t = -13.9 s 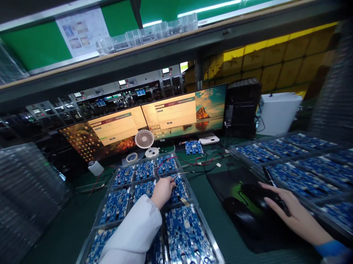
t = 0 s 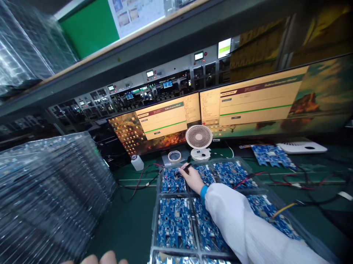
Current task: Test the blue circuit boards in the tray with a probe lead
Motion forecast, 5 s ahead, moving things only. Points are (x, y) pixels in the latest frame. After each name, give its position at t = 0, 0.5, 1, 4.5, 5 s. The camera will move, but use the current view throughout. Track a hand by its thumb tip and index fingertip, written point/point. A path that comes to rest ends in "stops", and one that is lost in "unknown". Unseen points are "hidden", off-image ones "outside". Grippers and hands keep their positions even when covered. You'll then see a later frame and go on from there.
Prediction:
black marker pen: (185, 169) (185, 169) (267, 162) hidden hidden
red and black probe lead: (143, 172) (143, 172) (143, 172) (153, 183) (153, 186)
right hand: (178, 169)/(179, 167) (179, 168)/(179, 166) (233, 162)/(229, 164) unknown

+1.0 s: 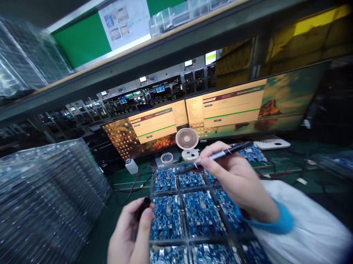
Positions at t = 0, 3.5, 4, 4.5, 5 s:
black marker pen: (221, 155) hidden hidden hidden outside
red and black probe lead: (140, 173) (147, 184) (147, 185) (162, 197) (170, 199)
left hand: (151, 207)/(146, 199) (167, 177)/(167, 177) (165, 173)/(166, 176) (193, 206)/(189, 205) (197, 211)/(197, 210)

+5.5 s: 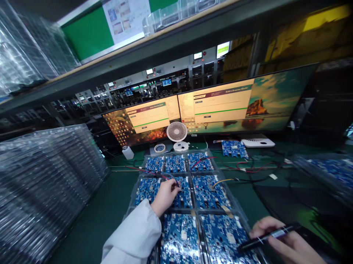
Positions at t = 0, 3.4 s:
red and black probe lead: (156, 174) (149, 167)
left hand: (179, 188)/(180, 188) (166, 178)/(167, 170)

